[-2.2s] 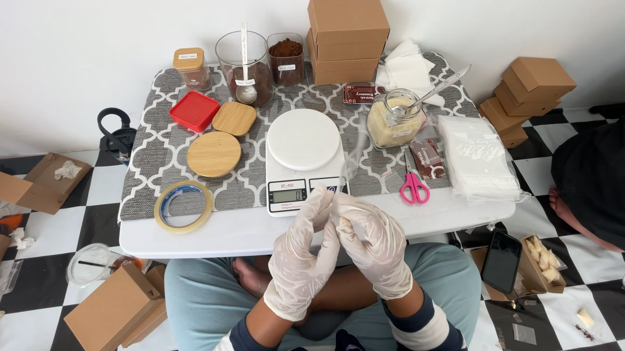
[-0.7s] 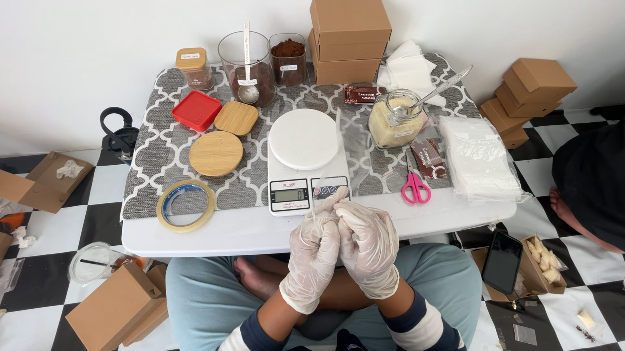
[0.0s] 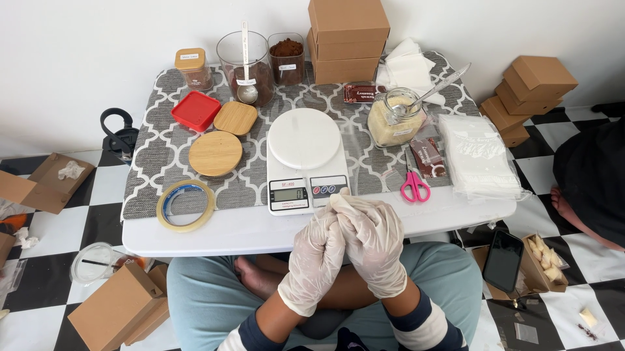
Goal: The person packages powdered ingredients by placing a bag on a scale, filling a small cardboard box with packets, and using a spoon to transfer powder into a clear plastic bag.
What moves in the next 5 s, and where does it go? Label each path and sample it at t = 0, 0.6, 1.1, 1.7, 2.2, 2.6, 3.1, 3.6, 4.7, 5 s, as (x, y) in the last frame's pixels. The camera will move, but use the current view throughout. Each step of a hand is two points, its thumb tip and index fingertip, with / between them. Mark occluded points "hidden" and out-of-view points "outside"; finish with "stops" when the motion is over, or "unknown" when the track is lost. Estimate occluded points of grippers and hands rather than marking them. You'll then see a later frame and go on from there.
clear plastic bag: (348, 175) (355, 164) (317, 194) (299, 200) (276, 199) (305, 204) (314, 204) (291, 203) (314, 158) (302, 153)
left hand: (336, 225)/(349, 209) (346, 243)/(339, 198) (289, 186)/(308, 164) (295, 188)/(306, 159) (248, 192)/(250, 167) (281, 195)/(283, 168) (296, 195)/(303, 173) (270, 211)/(300, 169) (349, 226)/(332, 182) (331, 202)/(326, 179)
right hand: (341, 215)/(336, 198) (363, 214)/(339, 201) (327, 250)/(313, 222) (328, 236)/(312, 221) (316, 218)/(326, 214) (332, 219)/(335, 206) (353, 221)/(359, 201) (344, 199)/(327, 184) (352, 199)/(348, 181) (341, 198)/(344, 181)

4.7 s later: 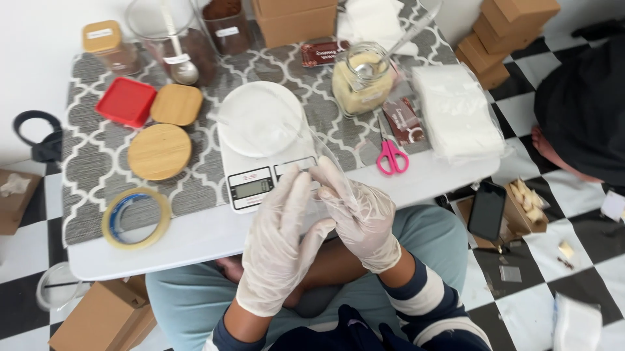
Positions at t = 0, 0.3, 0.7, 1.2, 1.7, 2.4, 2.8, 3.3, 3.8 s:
clear plastic bag: (278, 151) (263, 148) (285, 138) (242, 151) (273, 163) (226, 231) (217, 227) (196, 245) (284, 260)
left hand: (328, 221)/(302, 178) (305, 197)/(294, 177) (288, 204)/(294, 179) (295, 203)/(300, 181) (335, 239)/(349, 215) (197, 250)/(189, 140) (182, 227)/(160, 146) (198, 270)/(129, 165) (313, 259)/(266, 207)
right hand: (328, 193)/(321, 173) (316, 191)/(316, 171) (309, 187)/(318, 164) (324, 252)/(318, 196) (303, 189)/(334, 204) (354, 234)/(272, 196) (333, 281)/(257, 206) (319, 240)/(275, 223) (306, 274)/(301, 265)

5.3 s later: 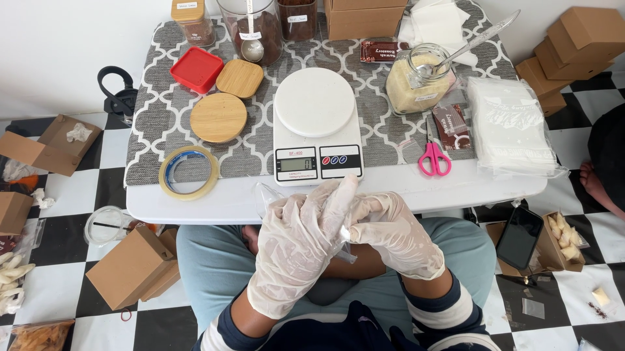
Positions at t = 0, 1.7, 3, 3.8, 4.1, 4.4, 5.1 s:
clear plastic bag: (327, 222) (373, 153) (348, 191) (334, 167) (334, 165) (337, 172) (384, 155)
left hand: (326, 216)/(337, 194) (258, 226)/(256, 207) (276, 204)/(291, 173) (289, 174)/(293, 165) (298, 170)/(298, 174) (294, 171)/(290, 181) (391, 185)/(400, 87)
right hand: (340, 235)/(348, 234) (362, 219)/(360, 223) (385, 191)/(377, 181) (377, 175)/(371, 176) (378, 163)/(374, 163) (378, 168)/(369, 173) (380, 145)/(378, 143)

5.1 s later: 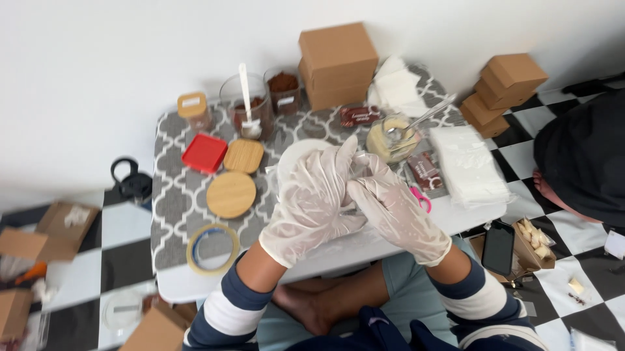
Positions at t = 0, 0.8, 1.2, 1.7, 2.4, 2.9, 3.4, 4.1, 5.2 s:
clear plastic bag: (347, 195) (204, 164) (182, 159) (197, 158) (194, 149) (193, 147) (203, 148) (208, 138) (202, 146)
metal measuring spoon: (247, 103) (247, 103) (229, 114) (261, 118) (252, 123) (242, 124) (253, 111) (253, 65) (217, 97)
round clear jar of brown powder: (247, 107) (247, 107) (222, 124) (247, 133) (221, 128) stops
left hand: (360, 219)/(348, 135) (194, 112)/(196, 100) (165, 123)/(168, 108) (182, 120)/(189, 106) (192, 119)/(192, 109) (208, 127)/(179, 102) (193, 114)/(189, 111) (227, 133)/(191, 95) (216, 131)/(183, 88)
right hand: (340, 190)/(339, 187) (252, 92)/(247, 62) (192, 120)/(214, 73) (227, 140)/(251, 74) (227, 109)/(226, 113) (224, 118)/(240, 126) (237, 82)/(237, 98) (272, 21)/(266, 41) (223, 79)/(211, 90)

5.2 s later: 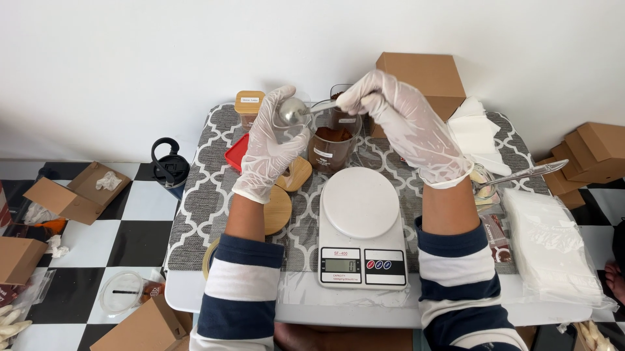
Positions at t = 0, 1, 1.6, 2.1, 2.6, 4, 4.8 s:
metal measuring spoon: (325, 105) (354, 114) (345, 110) (351, 110) (359, 83) (322, 104) (355, 113)
left hand: (310, 136)/(294, 90) (322, 146)/(317, 105) (315, 142)/(310, 103) (303, 135)/(290, 96) (308, 140)/(299, 100) (315, 129)/(291, 93) (323, 134)/(308, 103)
right hand: (360, 96)/(342, 102) (361, 78)/(365, 94) (364, 78)/(357, 92) (375, 77)/(363, 89) (411, 53)/(396, 65) (352, 83)/(340, 93) (373, 89)/(362, 100)

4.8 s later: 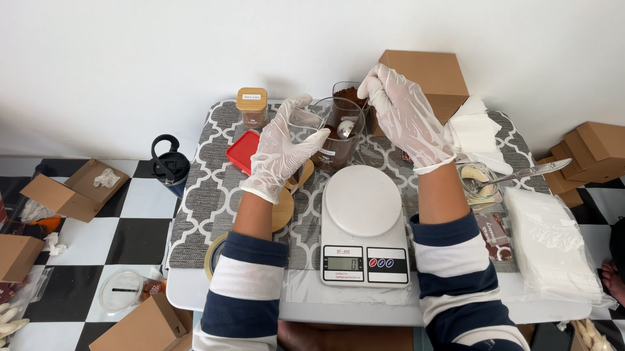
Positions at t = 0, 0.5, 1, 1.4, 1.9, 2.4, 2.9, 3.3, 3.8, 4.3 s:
metal measuring spoon: (358, 112) (356, 117) (357, 111) (365, 92) (351, 84) (324, 104) (350, 80) (350, 105) (341, 112) (343, 110)
left hand: (325, 133)/(311, 102) (331, 137)/(313, 102) (326, 135)/(309, 102) (315, 125)/(299, 100) (322, 131)/(306, 98) (320, 130)/(296, 89) (318, 128)/(298, 93) (319, 132)/(306, 99) (319, 136)/(308, 103) (320, 135)/(309, 103)
right hand: (377, 88)/(366, 99) (383, 107)/(367, 111) (376, 73)/(366, 86) (407, 57)/(388, 72) (402, 51)/(381, 65) (367, 82)/(352, 87) (407, 49)/(386, 59) (373, 63)/(367, 80) (341, 89)/(343, 101) (360, 82)/(350, 92)

